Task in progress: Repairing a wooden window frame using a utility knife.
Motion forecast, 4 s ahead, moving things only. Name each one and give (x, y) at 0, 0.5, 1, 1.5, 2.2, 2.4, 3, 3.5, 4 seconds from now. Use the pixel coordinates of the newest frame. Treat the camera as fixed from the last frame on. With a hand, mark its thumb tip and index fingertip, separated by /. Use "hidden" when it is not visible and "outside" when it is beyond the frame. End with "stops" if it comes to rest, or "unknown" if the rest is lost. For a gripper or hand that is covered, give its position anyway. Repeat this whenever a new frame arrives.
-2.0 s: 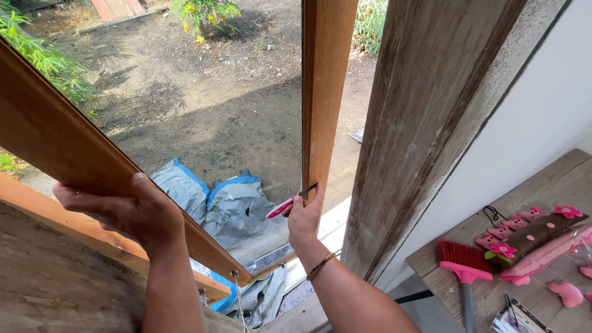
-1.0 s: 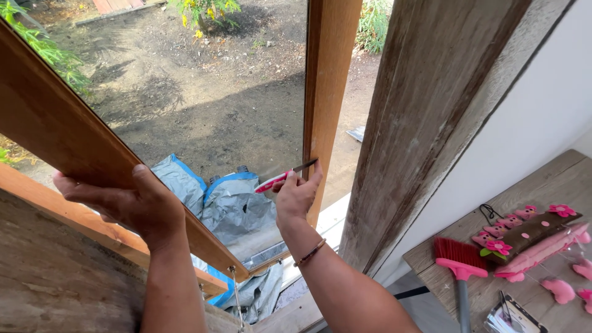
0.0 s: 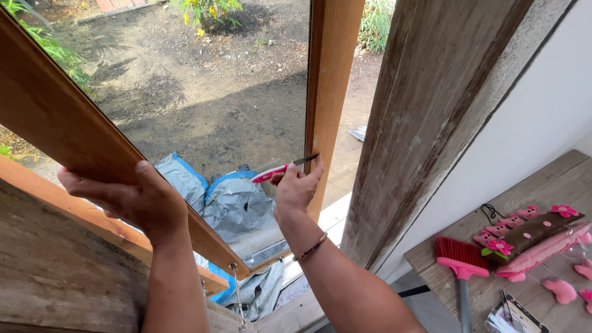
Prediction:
pink-handled utility knife: (285, 169) (288, 163) (297, 200) (297, 194) (296, 194) (296, 194) (297, 193) (288, 163) (286, 125)
right hand: (292, 166)/(318, 158) (295, 161)/(320, 153) (303, 195)/(319, 189) (303, 189)/(317, 184) (303, 189)/(316, 186) (303, 189)/(316, 185) (304, 189)/(317, 183) (299, 157)/(315, 152) (297, 120)/(319, 112)

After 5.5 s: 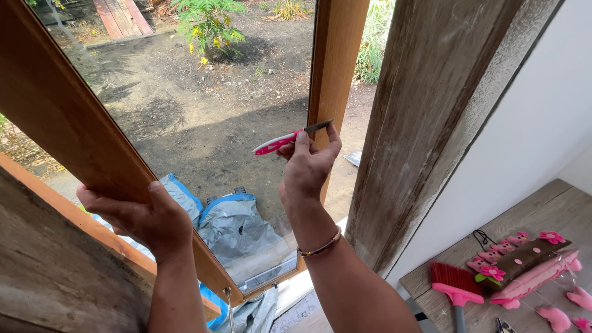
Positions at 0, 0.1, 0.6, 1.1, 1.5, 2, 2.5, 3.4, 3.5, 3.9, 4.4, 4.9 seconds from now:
pink-handled utility knife: (292, 138) (293, 144) (291, 140) (291, 139) (293, 141) (298, 150) (298, 152) (301, 155) (300, 154) (300, 151) (329, 145) (324, 154)
right hand: (303, 133)/(326, 125) (303, 137)/(326, 129) (302, 135)/(325, 128) (302, 134)/(324, 126) (303, 136)/(326, 126) (308, 143)/(328, 132) (305, 146)/(328, 133) (306, 150)/(328, 132) (306, 150)/(329, 132) (306, 149)/(326, 126) (325, 147)/(341, 124) (320, 156)/(333, 134)

